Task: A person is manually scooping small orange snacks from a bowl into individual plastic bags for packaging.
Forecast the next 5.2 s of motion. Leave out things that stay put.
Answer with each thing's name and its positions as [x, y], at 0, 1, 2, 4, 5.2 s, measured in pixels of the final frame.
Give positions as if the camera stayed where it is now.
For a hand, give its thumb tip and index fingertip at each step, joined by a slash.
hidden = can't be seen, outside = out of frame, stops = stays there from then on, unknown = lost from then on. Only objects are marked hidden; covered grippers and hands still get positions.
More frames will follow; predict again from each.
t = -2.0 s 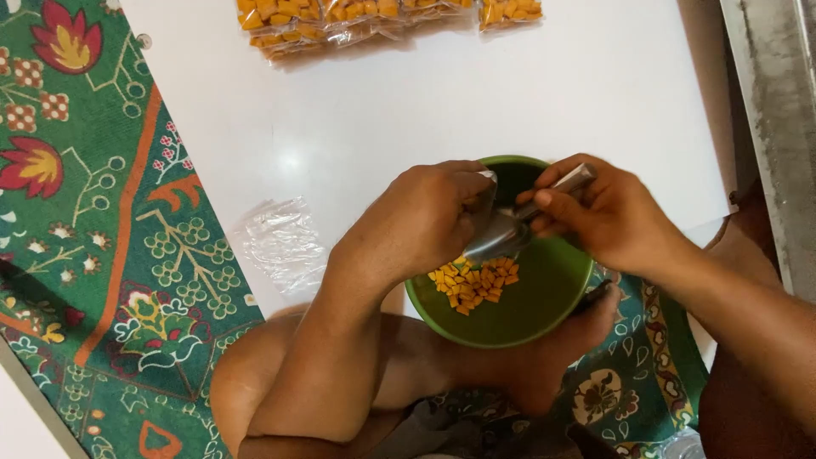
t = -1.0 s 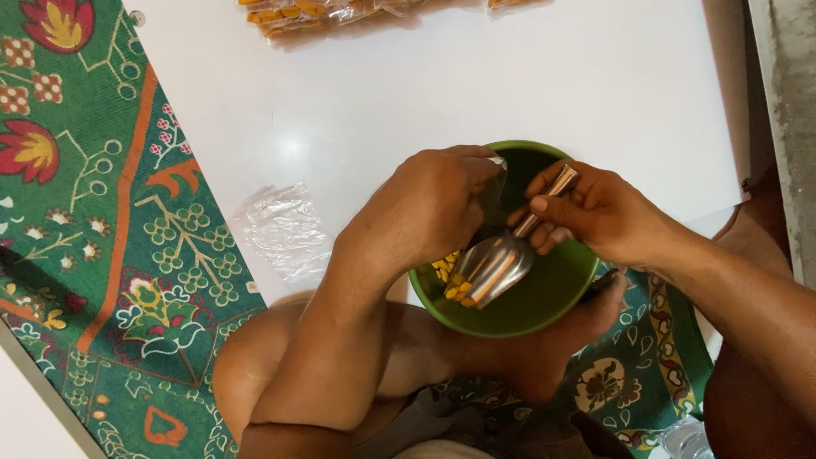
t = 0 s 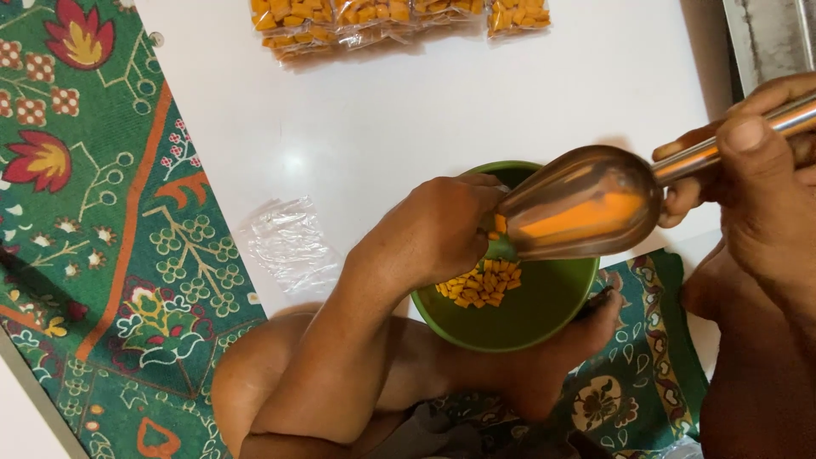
metal scoop: [612, 195] [526, 225] [520, 197] hidden [510, 229]
small clear plastic snack bag: [498, 232] [504, 210] [509, 214] [518, 205] [512, 178]
left hand: [470, 236]/[501, 216] [474, 226]/[506, 190] [485, 205]/[506, 177] [499, 205]/[511, 180] [488, 194]/[520, 162]
right hand: [737, 120]/[715, 126] [569, 191]/[566, 183] [564, 180]/[567, 162] unknown

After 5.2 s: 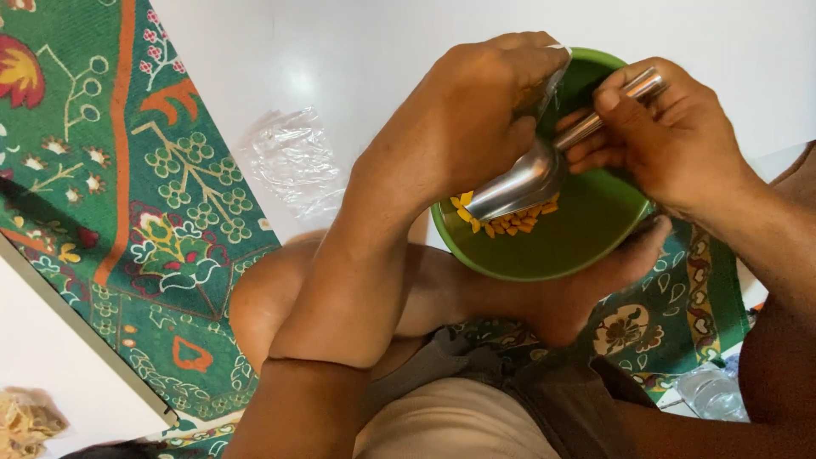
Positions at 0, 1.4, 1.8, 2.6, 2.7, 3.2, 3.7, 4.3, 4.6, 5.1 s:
metal scoop: [535, 172] [685, 89] [668, 119] [640, 99] stops
small clear plastic snack bag: [546, 102] [538, 148] [539, 137] [521, 157] [523, 157] [585, 142] [680, 206] [660, 190] [676, 164] [680, 159]
left hand: [515, 123]/[557, 81] [520, 144]/[546, 113] [518, 133]/[539, 94] [521, 178]/[551, 141] [513, 181]/[544, 150] [563, 175]/[604, 59] [595, 217]/[632, 143] [620, 193]/[642, 163] [599, 192]/[625, 158] [581, 193]/[629, 146]
right hand: [608, 97]/[602, 94] [713, 206]/[811, 16] [730, 124]/[788, 34] [586, 202]/[538, 169] [581, 201]/[535, 161] [610, 203]/[611, 181] [737, 261]/[729, 244] [750, 168]/[776, 156] [799, 152]/outside [805, 142]/outside

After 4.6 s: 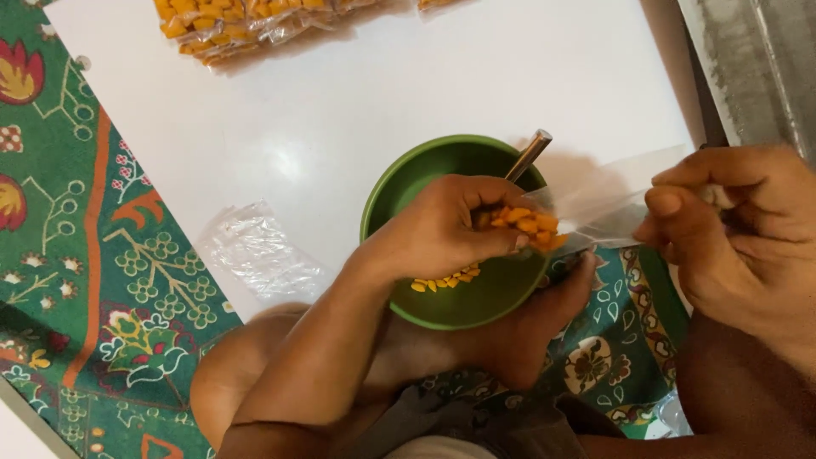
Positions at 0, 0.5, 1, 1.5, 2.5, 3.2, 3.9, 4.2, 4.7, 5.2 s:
small clear plastic snack bag: [574, 214] [574, 211] [571, 214] [578, 203] [571, 208] [573, 205] [568, 182] [574, 188] [568, 199] [575, 197]
left hand: [515, 246]/[534, 212] [502, 247]/[533, 203] [503, 255]/[511, 217] [490, 250]/[518, 219] [496, 239]/[520, 200] [493, 239]/[521, 206] [506, 209]/[516, 199] [511, 215]/[521, 199] [514, 232]/[520, 203] [510, 240]/[512, 214]
right hand: [666, 196]/[690, 178] [666, 189]/[693, 172] [683, 178]/[703, 167] [680, 174]/[705, 165] [644, 184]/[666, 182] [641, 192]/[662, 185] [645, 247]/[639, 149] [569, 219]/[563, 206] [555, 234]/[547, 204] [569, 219]/[563, 208]

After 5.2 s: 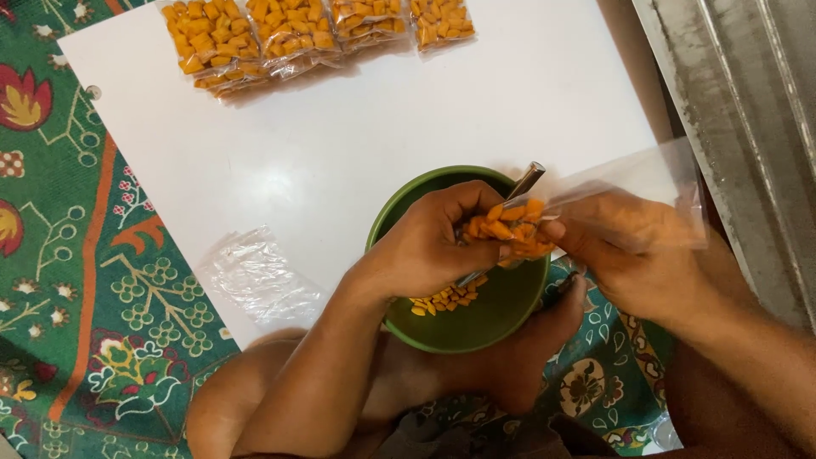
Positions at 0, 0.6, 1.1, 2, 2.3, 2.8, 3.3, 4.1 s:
small clear plastic snack bag: [561, 214] [552, 214] [552, 222] [551, 198] [545, 198] [539, 186] [536, 169] [545, 166]
left hand: [501, 256]/[503, 231] [499, 262]/[514, 222] [508, 254]/[521, 213] [500, 227]/[514, 193] [507, 254]/[520, 209] [501, 252]/[517, 217] [499, 252]/[511, 217] [505, 248]/[507, 229]
right hand: [556, 236]/[550, 225] [549, 238]/[541, 229] [539, 244]/[529, 233] [554, 237]/[542, 220] [552, 232]/[545, 223] [549, 236]/[545, 222] [545, 244]/[540, 221] [551, 240]/[542, 207]

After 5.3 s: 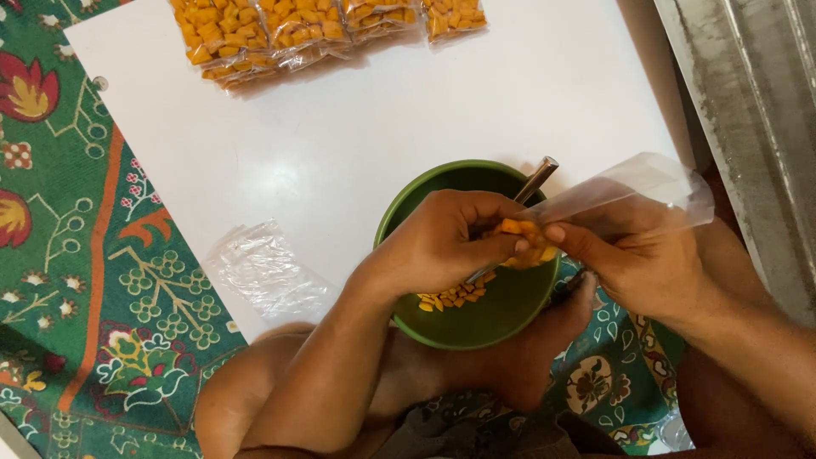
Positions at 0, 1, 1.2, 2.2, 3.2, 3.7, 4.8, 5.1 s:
small clear plastic snack bag: [561, 219] [562, 227] [563, 227] [564, 230] [570, 188] [567, 186] [547, 213] [563, 216]
left hand: [517, 248]/[533, 230] [516, 244]/[531, 215] [515, 245]/[529, 216] [516, 247]/[530, 229] [518, 209]/[526, 198] [527, 214]/[532, 197] [552, 244]/[549, 232] [538, 224]/[535, 213]
right hand: [554, 238]/[545, 223] [646, 185]/[650, 186] [650, 186]/[653, 188] [687, 165]/[687, 130] [592, 224]/[578, 218] [612, 210]/[625, 196] [581, 241]/[563, 231] [598, 235]/[584, 231]

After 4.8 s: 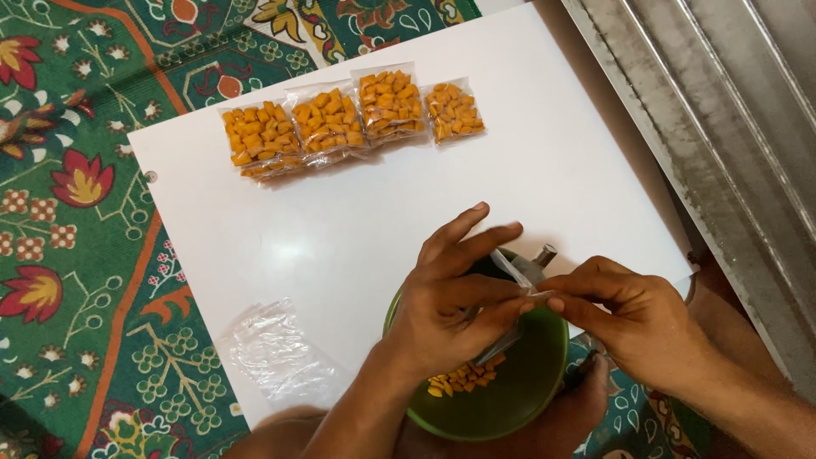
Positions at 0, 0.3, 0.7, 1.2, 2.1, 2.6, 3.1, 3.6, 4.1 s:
small clear plastic snack bag: [525, 283] [538, 287] [540, 291] [539, 293] [549, 293] [531, 263] [529, 263] [531, 270] [525, 276]
left hand: [528, 312]/[525, 302] [515, 295]/[512, 285] [517, 287]/[506, 242] [515, 307]/[523, 275] [520, 300]/[527, 293] [520, 285]/[512, 271] [514, 274]/[509, 269] [516, 276]/[512, 271] [515, 268]/[511, 266]
right hand: [559, 307]/[543, 298] [572, 303]/[559, 299] [583, 284]/[569, 278] [565, 296]/[555, 262] [625, 231]/[562, 239] [544, 280]/[537, 281] [542, 286]/[534, 281] [543, 279]/[539, 275] [535, 288]/[528, 280]

